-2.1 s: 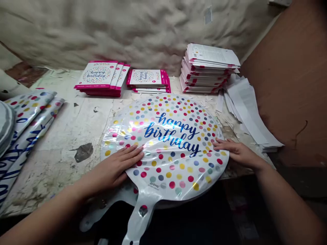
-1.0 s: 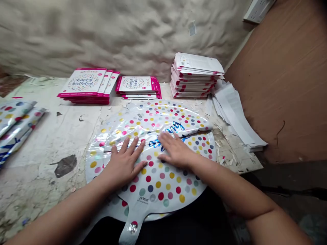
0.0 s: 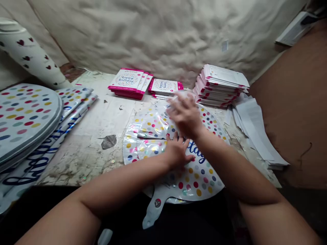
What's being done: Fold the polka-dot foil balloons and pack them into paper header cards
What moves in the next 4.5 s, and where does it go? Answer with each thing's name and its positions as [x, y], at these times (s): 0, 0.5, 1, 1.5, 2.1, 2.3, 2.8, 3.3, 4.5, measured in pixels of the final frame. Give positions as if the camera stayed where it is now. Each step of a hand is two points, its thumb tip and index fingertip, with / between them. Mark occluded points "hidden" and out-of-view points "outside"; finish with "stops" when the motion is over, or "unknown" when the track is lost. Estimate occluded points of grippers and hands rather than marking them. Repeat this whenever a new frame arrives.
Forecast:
polka-dot happy birthday foil balloon: [166, 121] [164, 115] [170, 104] [179, 152] [176, 155] [179, 153] [177, 162] [182, 161] [181, 145]
left hand: [194, 157]/[188, 140] [141, 143]/[147, 140] [160, 157]/[161, 142] [147, 121]/[151, 128] unknown
right hand: [175, 114]/[170, 115] [153, 142]/[150, 133] [172, 118]/[167, 116] [197, 172]/[188, 167] [191, 179]/[183, 175] [192, 179]/[184, 175] [203, 157]/[199, 149] [203, 139]/[207, 146] [206, 143]/[210, 151]

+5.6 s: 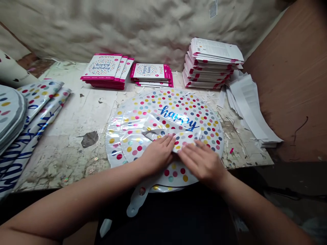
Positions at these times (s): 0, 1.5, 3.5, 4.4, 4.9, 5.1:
polka-dot happy birthday foil balloon: [174, 141] [170, 137] [179, 160] [203, 127] [206, 100] [197, 88]
white and pink paper header card: [217, 50] [217, 50] [217, 50] [168, 145] [182, 127] [184, 113]
left hand: [172, 154]/[175, 140] [163, 139]/[161, 128] [167, 155]/[172, 151] [194, 135]/[190, 133] [191, 117]/[196, 108] [167, 114]/[160, 76]
right hand: [191, 157]/[180, 151] [182, 130]/[181, 134] [188, 140]/[184, 143] [209, 127]/[209, 130] [203, 124]/[203, 110] [202, 113]/[205, 100]

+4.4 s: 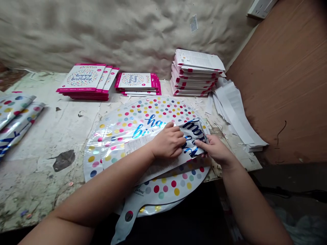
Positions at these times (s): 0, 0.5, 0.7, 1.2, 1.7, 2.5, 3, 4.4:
polka-dot happy birthday foil balloon: [192, 138] [189, 115] [179, 104] hidden hidden hidden hidden hidden
white and pink paper header card: [158, 158] [171, 139] [172, 124] [166, 153] [160, 176] [161, 163] [167, 161] [161, 146]
left hand: [182, 148]/[179, 145] [174, 134]/[178, 125] [148, 133]/[136, 95] [147, 146]/[148, 134] [149, 166]/[147, 178] [145, 162]/[145, 171] [151, 168]/[161, 158] [152, 161]/[155, 165]
right hand: [198, 139]/[198, 141] [188, 140]/[188, 123] [185, 130]/[188, 115] [188, 122]/[187, 127] [153, 158]/[150, 159] [179, 145]/[173, 145] [185, 155]/[190, 138] [168, 169]/[163, 159]

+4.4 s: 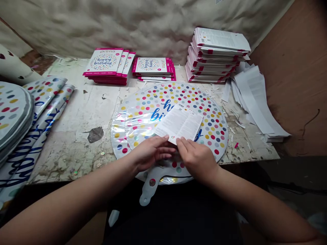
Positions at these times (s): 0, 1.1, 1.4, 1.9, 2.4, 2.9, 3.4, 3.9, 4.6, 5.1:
polka-dot happy birthday foil balloon: [176, 119] [176, 119] [176, 119] [176, 119] [176, 119] [176, 119] [176, 131] [174, 127] [173, 128] [174, 117]
white and pink paper header card: [179, 125] [168, 123] [202, 104] [154, 63] stops
left hand: [170, 139]/[172, 143] [164, 136]/[159, 124] [176, 120]/[173, 93] [147, 69]/[153, 65] [177, 137]/[176, 136] [176, 179]/[181, 165] [168, 173]/[168, 178] [165, 162]/[165, 161] [137, 153]/[155, 147] unknown
right hand: [184, 147]/[178, 138] [232, 126]/[240, 127] [224, 111]/[222, 102] [215, 129]/[213, 123] [199, 166]/[187, 159] [197, 172]/[188, 161] [196, 172]/[183, 167] [179, 160]/[176, 159] [220, 152]/[211, 136] [221, 112]/[218, 117]

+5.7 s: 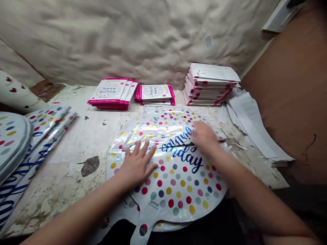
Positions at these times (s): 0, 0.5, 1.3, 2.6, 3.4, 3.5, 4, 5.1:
polka-dot happy birthday foil balloon: [171, 131] [171, 131] [160, 123] [155, 127] [158, 123] [186, 84] [162, 180] [164, 184]
left hand: [155, 164]/[155, 147] [176, 159]/[170, 141] [136, 170]/[140, 169] [171, 173]/[170, 153] [151, 167]/[147, 153] [146, 166]/[144, 145] [130, 149]/[128, 136] [162, 159]/[158, 139]
right hand: [188, 134]/[190, 126] [226, 144]/[224, 135] [140, 146]/[135, 141] [133, 143]/[131, 136] [153, 133]/[150, 134] [191, 90]/[185, 93] [181, 210]/[169, 202] [188, 202]/[180, 181]

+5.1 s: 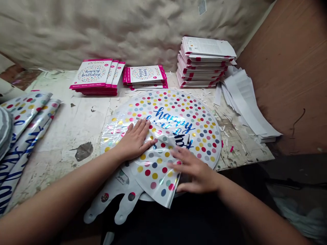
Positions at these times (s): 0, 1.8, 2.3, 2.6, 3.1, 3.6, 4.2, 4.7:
polka-dot happy birthday foil balloon: [159, 163] [174, 134] [153, 150] [149, 150] [150, 152] [162, 148] [161, 151] [161, 147]
left hand: [156, 142]/[151, 123] [186, 158]/[188, 139] unknown
right hand: [180, 175]/[172, 159] [197, 98]/[194, 97] [184, 167]/[170, 162] [170, 166]/[157, 163] [178, 166]/[163, 162] [184, 169]/[174, 163] [179, 176]/[169, 173] [180, 175]/[170, 169]

